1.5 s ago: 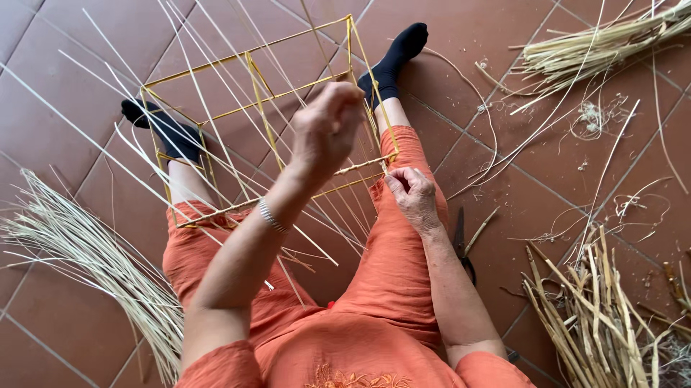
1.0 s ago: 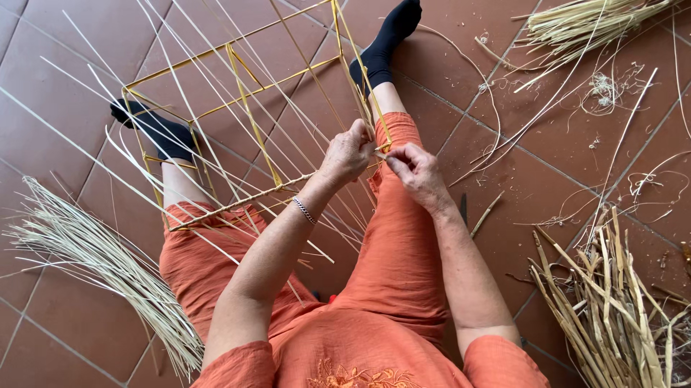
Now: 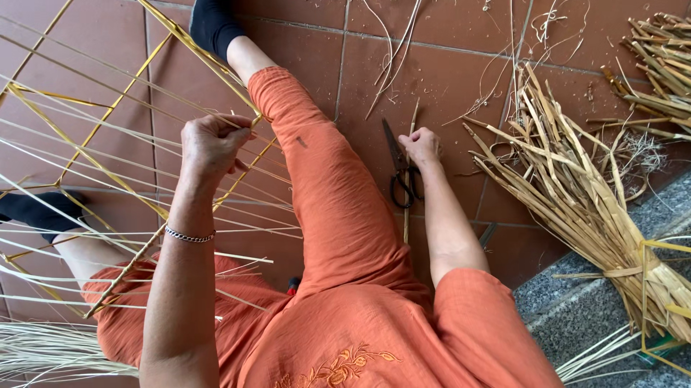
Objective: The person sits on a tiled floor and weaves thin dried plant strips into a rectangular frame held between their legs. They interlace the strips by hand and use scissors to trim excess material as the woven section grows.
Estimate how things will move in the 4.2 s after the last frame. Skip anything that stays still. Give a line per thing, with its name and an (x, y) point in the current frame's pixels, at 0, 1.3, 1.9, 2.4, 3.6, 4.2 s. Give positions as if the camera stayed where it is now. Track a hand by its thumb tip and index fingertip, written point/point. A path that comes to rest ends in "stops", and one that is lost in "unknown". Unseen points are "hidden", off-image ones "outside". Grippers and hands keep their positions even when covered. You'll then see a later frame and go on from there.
yellow rectangular wire frame with thin reeds: (113, 151) (184, 130) (136, 143) (89, 150) (92, 154) (91, 158)
black metal scissors: (401, 169) (401, 169) (467, 163) (442, 172) stops
flat tan dried plant strip: (409, 162) (447, 190) (544, 184) (370, 192) (274, 241) (269, 243)
right hand: (403, 139)/(411, 140) (420, 155)/(423, 159) (522, 167)/(524, 169) (369, 193)/(355, 190) (287, 196)/(278, 187) (291, 203)/(278, 196)

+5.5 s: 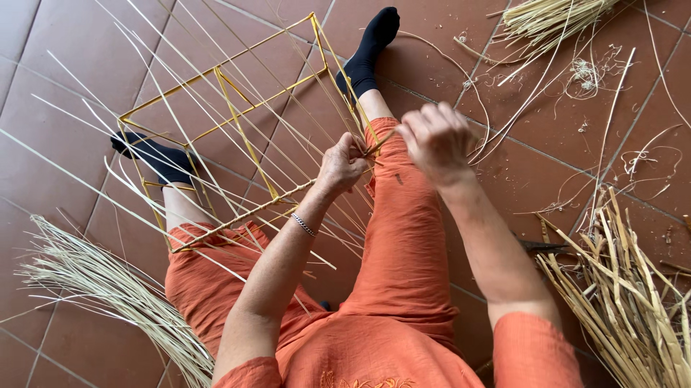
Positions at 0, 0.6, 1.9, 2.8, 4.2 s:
yellow rectangular wire frame with thin reeds: (244, 135) (244, 139) (246, 138) (242, 137) (244, 152)
flat tan dried plant strip: (387, 138) (349, 68) (374, 124) (374, 177) (357, 56)
left hand: (364, 159)/(360, 149) (370, 163)/(366, 159) (370, 166)/(365, 156) (369, 158)/(366, 156) (372, 165)/(372, 162)
right hand: (399, 128)/(409, 125) (345, 95)/(350, 79) (387, 187)/(388, 179) (381, 201)/(383, 198) (308, 103)/(322, 89)

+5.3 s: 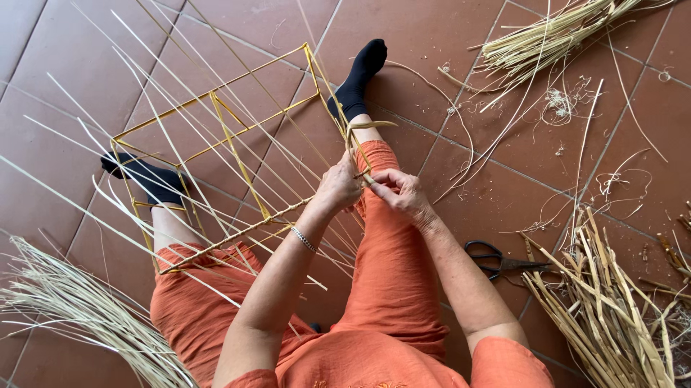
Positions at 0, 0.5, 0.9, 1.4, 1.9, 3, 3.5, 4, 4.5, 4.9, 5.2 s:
flat tan dried plant strip: (351, 138) (396, 176) (395, 162) (402, 117) (391, 117) (388, 187) (425, 164) (418, 119) (368, 133) (377, 137) (376, 143)
left hand: (359, 182)/(349, 152) (360, 174)/(357, 169) (367, 172)/(360, 164) (363, 175)/(365, 173) (363, 177)/(365, 176) (367, 169)/(356, 158) (374, 166)/(370, 162) (367, 161)/(367, 163) (367, 169)/(364, 168) stops
right hand: (374, 185)/(372, 181) (405, 173)/(404, 180) (401, 117)/(411, 119) (332, 113)/(345, 73) (390, 139)/(394, 140) (397, 175)/(398, 189) (422, 183)/(410, 162) (431, 119)/(443, 113) (352, 146)/(354, 141) (355, 153)/(367, 140) (363, 146)/(362, 147)

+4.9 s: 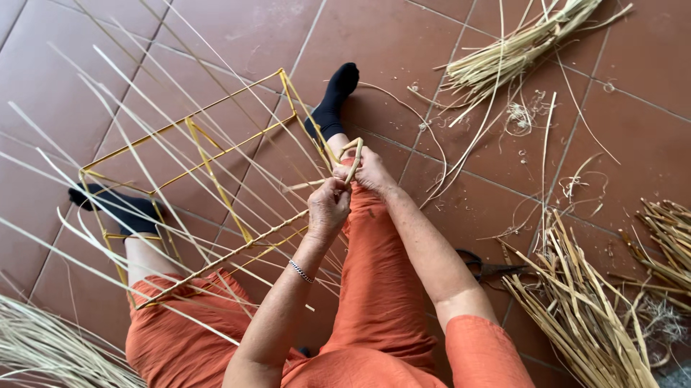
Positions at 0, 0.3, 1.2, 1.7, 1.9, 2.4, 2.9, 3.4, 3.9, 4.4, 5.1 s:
yellow rectangular wire frame with thin reeds: (216, 183) (220, 183) (218, 184) (220, 185) (226, 180) (221, 178) (223, 179) (239, 163) (236, 162) (218, 169) (218, 175)
black metal scissors: (486, 268) (486, 268) (486, 268) (486, 268) (486, 268) (486, 268) (486, 268) (492, 254) (487, 255) (464, 245) (376, 241)
flat tan dried plant strip: (356, 154) (357, 160) (369, 249) (376, 270) (385, 261) (374, 248) (358, 222) (389, 255) (384, 253) (366, 248) (337, 241)
left hand: (348, 189)/(344, 187) (351, 190)/(347, 188) (351, 182)/(346, 180) (349, 187)/(348, 177) (349, 194)/(346, 173) (347, 193)/(350, 180) (344, 191)/(354, 179) (350, 192)/(351, 196) (342, 199)/(346, 205) (338, 200)/(342, 208) (333, 197)/(336, 208)
right hand: (336, 170)/(347, 157) (344, 163)/(343, 164) (375, 269)/(384, 281) (389, 314)/(396, 312) (381, 241)/(384, 225) (361, 221)/(369, 233) (354, 227)/(360, 235) (463, 250)/(471, 258) (459, 251)/(471, 257) (483, 266)/(458, 260) (422, 240)/(372, 246)

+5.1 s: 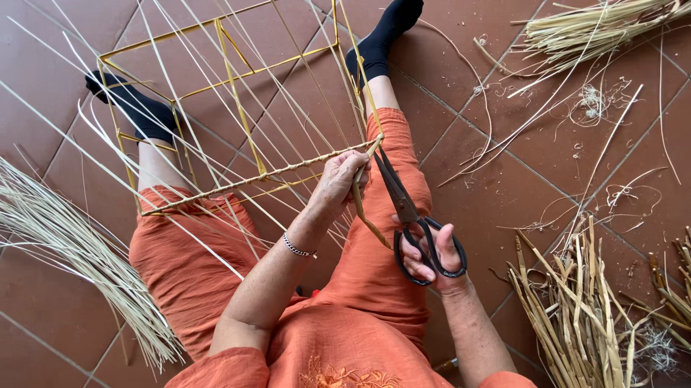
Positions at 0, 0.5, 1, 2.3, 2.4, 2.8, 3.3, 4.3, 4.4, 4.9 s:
yellow rectangular wire frame with thin reeds: (243, 99) (237, 96) (237, 98) (240, 97) (242, 102) (239, 104) (227, 126) (248, 139) (268, 137) (252, 135)
black metal scissors: (410, 218) (406, 200) (406, 196) (460, 252) (456, 249) (452, 239) (454, 289) hidden hidden hidden
flat tan dried plant strip: (360, 205) (357, 204) (357, 205) (475, 226) (472, 226) (461, 225) (463, 246) hidden hidden hidden
left hand: (364, 156)/(365, 169) (365, 158)/(364, 170) (364, 162)/(364, 173) (384, 134)/(383, 130) (388, 133)/(386, 130) (394, 137)/(393, 130) (296, 169)/(290, 152) (188, 193)/(182, 198) (187, 191)/(182, 199) (203, 220)/(162, 206)
right hand: (454, 227)/(394, 218) (453, 207)/(392, 203) (436, 197)/(391, 196) (455, 258)/(471, 241) (448, 260)/(467, 242) (442, 256)/(455, 243) (467, 213)/(473, 205) (342, 172)/(342, 168) (319, 218)/(316, 216) (326, 214)/(323, 212)

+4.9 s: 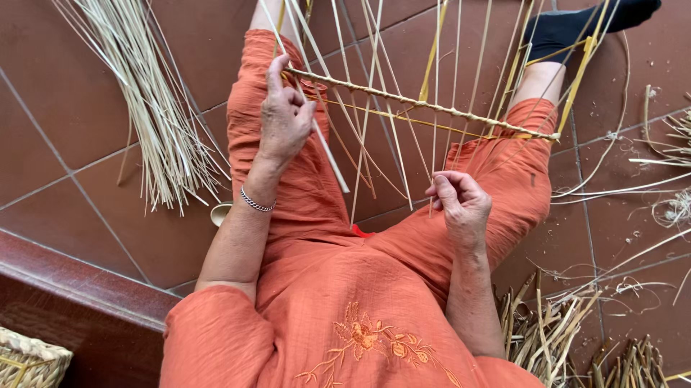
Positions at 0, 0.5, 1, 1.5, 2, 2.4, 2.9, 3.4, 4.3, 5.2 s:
yellow rectangular wire frame with thin reeds: (430, 48) (440, 39) (446, 36) (416, 53) (432, 45) (444, 40) (440, 45) (435, 51) (439, 39) (440, 35)
left hand: (308, 100)/(280, 55) (322, 117)/(305, 100) (335, 135)/(323, 118) (330, 134)/(326, 120) (342, 134)/(343, 129) (353, 128)/(353, 128) (352, 118)/(350, 112) (352, 105)/(351, 101) (351, 127)/(350, 128) (350, 128)/(348, 129)
right hand: (441, 178)/(436, 174) (431, 193)/(428, 188) (429, 195)/(428, 190) (445, 187)/(446, 179) (417, 180)/(415, 180) (420, 182)/(420, 172) (376, 158)/(378, 140) (376, 118)/(375, 113) (377, 162)/(377, 162) (387, 178)/(388, 170)

